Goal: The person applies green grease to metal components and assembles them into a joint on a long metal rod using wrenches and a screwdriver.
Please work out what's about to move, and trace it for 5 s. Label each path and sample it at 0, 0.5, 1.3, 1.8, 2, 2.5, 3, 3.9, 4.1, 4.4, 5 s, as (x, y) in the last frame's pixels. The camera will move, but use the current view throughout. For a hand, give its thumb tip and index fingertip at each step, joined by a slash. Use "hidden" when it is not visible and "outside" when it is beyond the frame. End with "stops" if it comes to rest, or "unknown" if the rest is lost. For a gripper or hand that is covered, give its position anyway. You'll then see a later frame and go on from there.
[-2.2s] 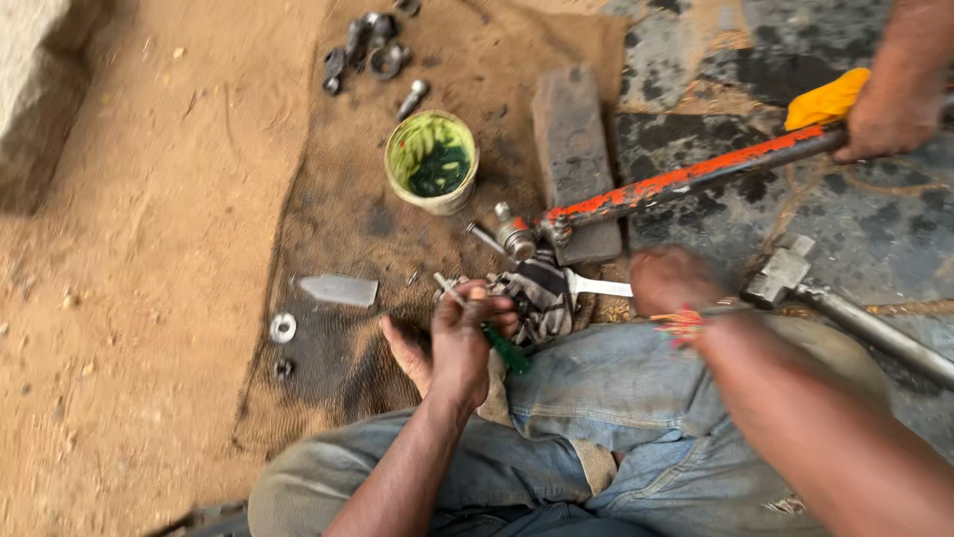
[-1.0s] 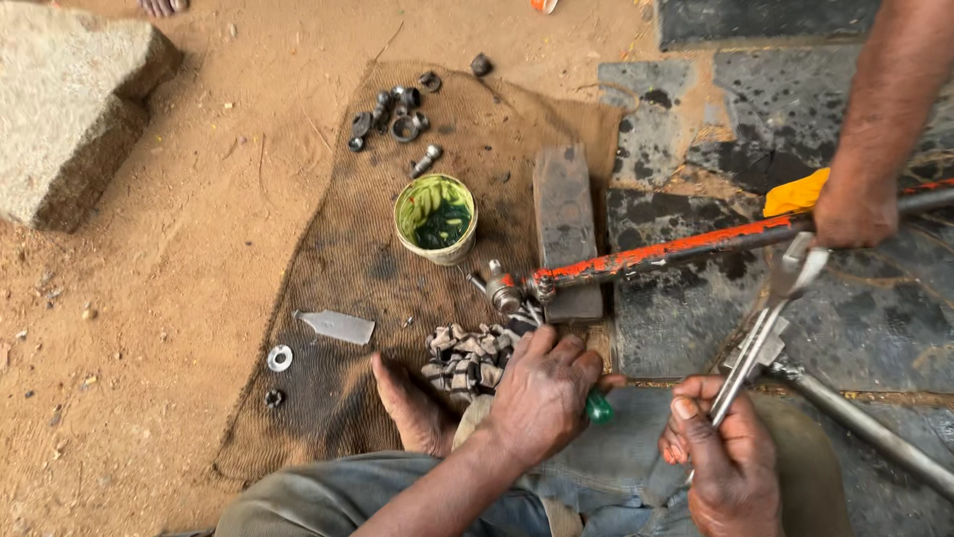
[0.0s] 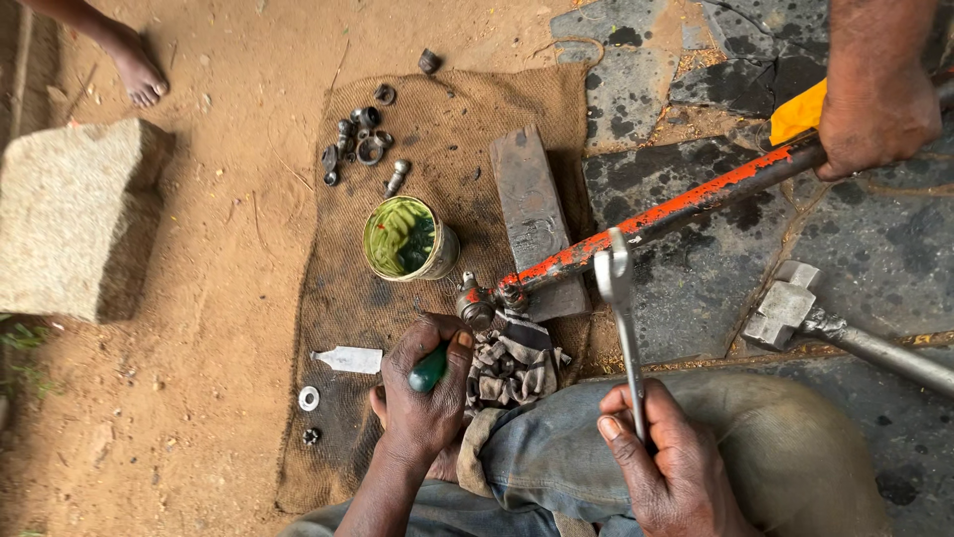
silver open-ended wrench: (630, 355) (608, 357) (546, 376) (624, 322) (611, 326) (596, 329) (591, 329) (534, 347) (581, 343) (577, 340) (571, 348)
green-handled screwdriver: (431, 367) (434, 359) (422, 340) (456, 319) (459, 318) (454, 317) (458, 316) (459, 312) (459, 311) (469, 314) (478, 318)
left hand: (469, 337)/(461, 343) (471, 333)/(467, 336) (478, 324)/(466, 318) (492, 324)/(481, 303) (488, 328)/(482, 303) (484, 327)/(484, 306) (488, 327)/(484, 304) (464, 319)/(457, 293) (481, 320)/(483, 307) (492, 325)/(494, 313) (484, 327)/(501, 315)
right hand: (610, 423)/(610, 412) (597, 427)/(599, 415) (576, 431)/(600, 439) (621, 381)/(638, 388) (612, 383)/(633, 391) (603, 384)/(627, 390) (597, 386)/(620, 386) (556, 400)/(578, 405) (584, 392)/(605, 404) (585, 392)/(610, 399) (579, 397)/(606, 402)

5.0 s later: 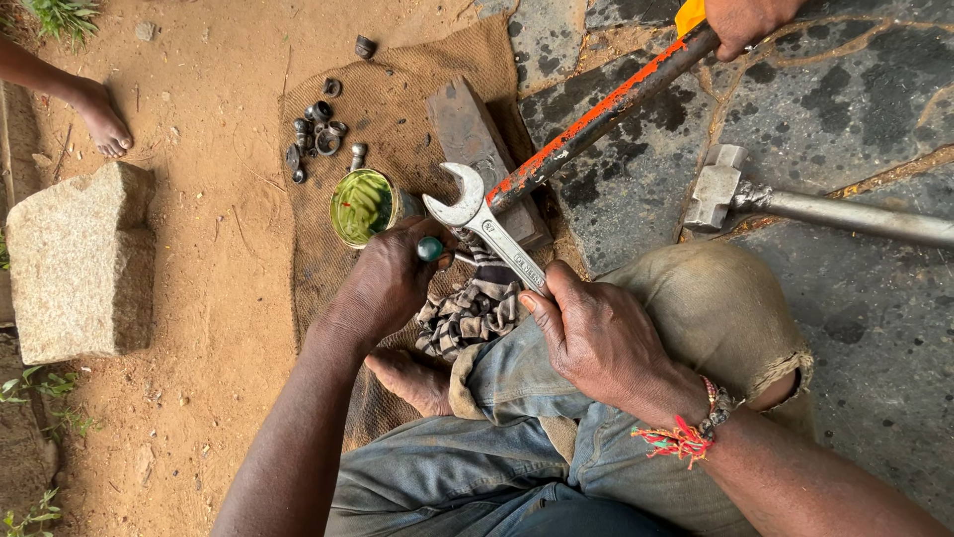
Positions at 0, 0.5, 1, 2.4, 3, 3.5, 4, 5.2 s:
silver open-ended wrench: (513, 255) (502, 295) (504, 250) (488, 269) (503, 246) (499, 252) (498, 252) (496, 225)
green-handled screwdriver: (429, 249) (433, 243) (423, 242) hidden (417, 249) (421, 255) (420, 248) (410, 250)
right hand: (527, 298)/(555, 299) (507, 313)/(532, 322) (521, 292)/(548, 291) (500, 306)/(522, 301) (513, 289)/(537, 284) (511, 293)/(536, 289) (510, 292)/(538, 290) (510, 273)/(533, 274)

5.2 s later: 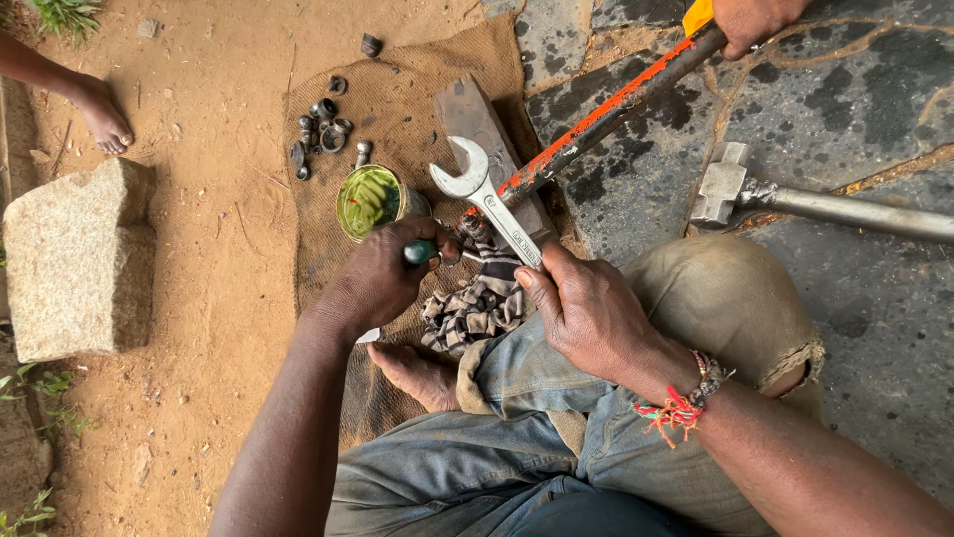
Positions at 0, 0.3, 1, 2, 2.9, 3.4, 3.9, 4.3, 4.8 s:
silver open-ended wrench: (510, 228) (509, 235) (523, 206) (552, 256) stops
green-handled screwdriver: (420, 252) (426, 253) (355, 263) (446, 279) (506, 284) (525, 285) (537, 256) (528, 282) (528, 272)
left hand: (433, 264)/(448, 254) (433, 268)/(451, 256) (406, 266)/(402, 262) (463, 274)/(456, 270) (473, 263)/(447, 234) stops
right hand: (521, 275)/(544, 277) (522, 280)/(544, 282) (520, 267)/(532, 278) (528, 274)/(526, 273) (524, 309)/(510, 277) (536, 303)/(521, 277) (539, 262)/(521, 245) (537, 294)/(520, 269) (542, 286)/(523, 260)

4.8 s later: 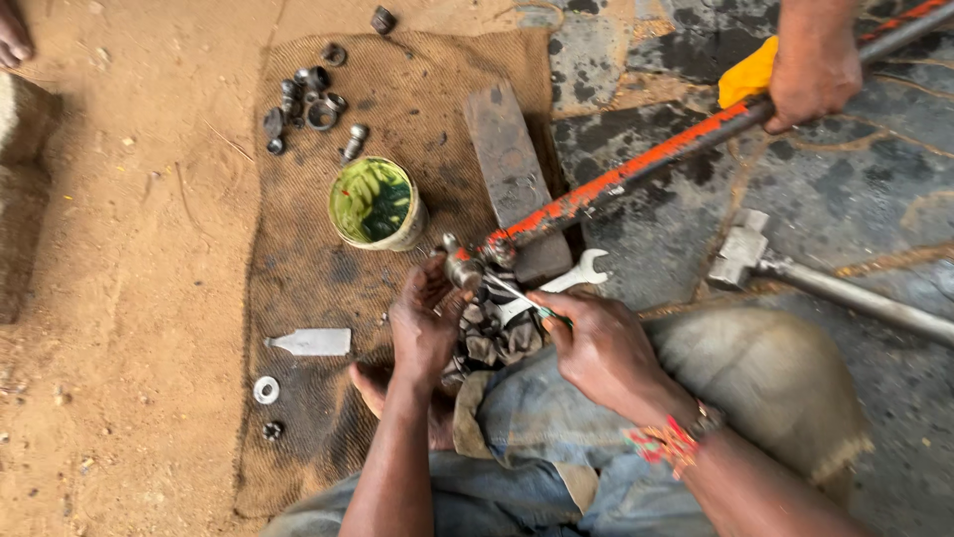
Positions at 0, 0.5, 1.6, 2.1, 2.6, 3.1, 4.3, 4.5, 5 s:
silver open-ended wrench: (555, 286) (555, 286) (563, 303) (613, 286) (810, 251) (765, 270) (696, 306) (690, 308) (687, 315)
green-handled screwdriver: (540, 309) (534, 323) (470, 309) (537, 314) (529, 298) (531, 300) (526, 304) stops
left hand: (471, 291)/(447, 256) (460, 321)/(444, 283) (507, 326)/(492, 313) (592, 323)/(574, 325) (573, 313)/(568, 303) (582, 314)/(570, 304) (580, 325)/(568, 311) (578, 328)/(568, 310) (577, 333)/(569, 313)
right hand: (555, 325)/(534, 295) (559, 348)/(537, 315) (620, 293)/(616, 292) (648, 283)/(620, 275) (788, 328)/(777, 312) (746, 348)/(743, 333) (659, 341)/(657, 362) (656, 340)/(655, 365) (652, 344)/(653, 367)

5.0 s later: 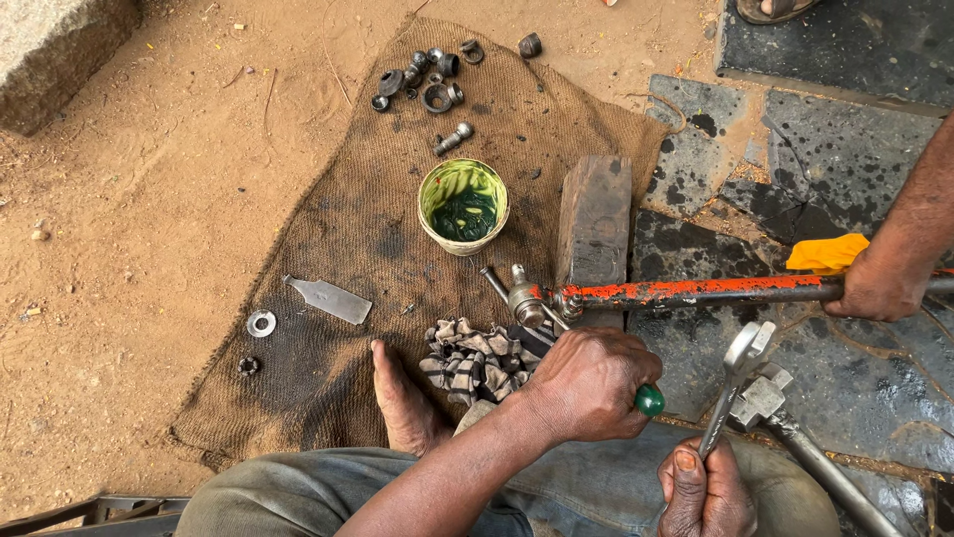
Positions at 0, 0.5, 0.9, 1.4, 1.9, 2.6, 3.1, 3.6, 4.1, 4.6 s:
silver open-ended wrench: (714, 428) (717, 428) (668, 413) (699, 421) (819, 505) (717, 333) (632, 302) (644, 243) (613, 263) (608, 284)
green-handled screwdriver: (610, 365) (606, 366) (609, 372) (608, 375) (607, 375) (551, 384) (526, 367) stops
long orange metal rod with ball joint: (736, 289) (736, 289) (736, 289) (736, 289) (736, 289) (736, 289) (768, 288) (783, 292) (750, 292) (672, 297)
left hand: (638, 407)/(637, 386) (638, 406)/(635, 387) (639, 402)/(631, 394) (640, 419)/(632, 401) (639, 403)/(627, 397) (568, 409)/(552, 376) (525, 283)/(525, 274) (533, 283)/(544, 267) (533, 278)/(550, 269) (561, 297)/(551, 282)
right hand: (688, 442)/(674, 463) (690, 448)/(676, 468) (653, 445)/(649, 461) (675, 442)/(657, 463) (660, 456)/(656, 468) (702, 346)/(683, 350) (634, 294)/(621, 288) (660, 233)/(665, 214) (635, 251)/(636, 234) (626, 280)/(660, 258)

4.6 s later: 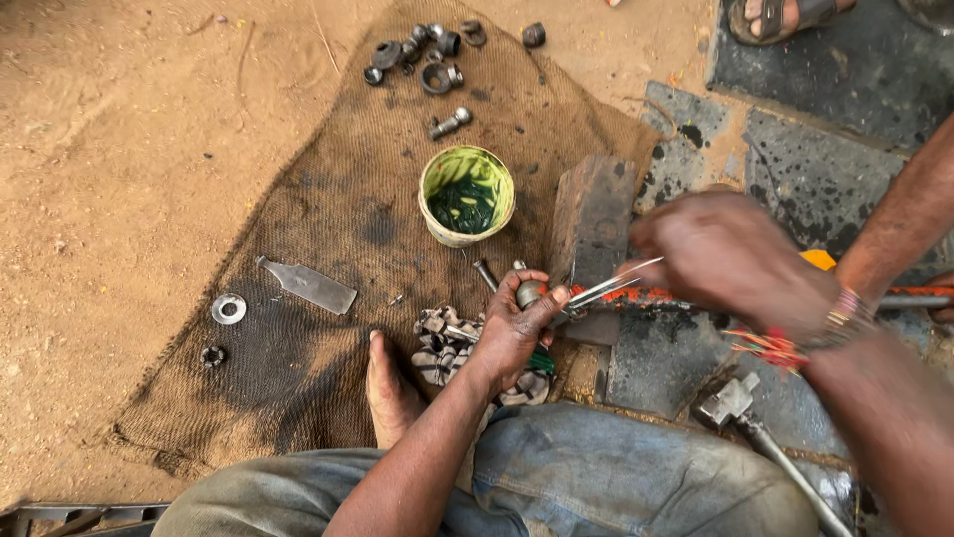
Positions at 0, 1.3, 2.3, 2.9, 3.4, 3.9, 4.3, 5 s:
silver open-ended wrench: (614, 283) (620, 329) (656, 427) stops
green-handled screwdriver: (532, 358) (532, 358) (532, 358) (532, 358) (532, 358) (532, 358) (513, 347) (495, 336)
long orange metal rod with ball joint: (671, 298) (800, 316) (719, 304) (660, 308) (666, 294) (740, 321) stops
silver flat washer: (228, 309) (228, 309) (228, 309) (228, 309) (228, 309) (295, 311) (361, 314) (465, 348)
checkered rag: (462, 354) (462, 354) (462, 354) (462, 354) (462, 354) (462, 354) (471, 376) (487, 385)
left hand: (563, 294)/(546, 279) (533, 290)/(518, 260) (560, 310)/(540, 293) (538, 324)/(519, 266) (212, 353)/(208, 355) (211, 340)/(205, 325) (352, 300)/(362, 285) (405, 309)/(465, 303)
right hand: (633, 280)/(667, 261) (659, 349)/(677, 329) (658, 324)/(665, 300) (652, 306)/(653, 287) (636, 297)/(639, 286) (517, 398)/(497, 373) (496, 374)/(488, 344) (510, 386)/(509, 356)

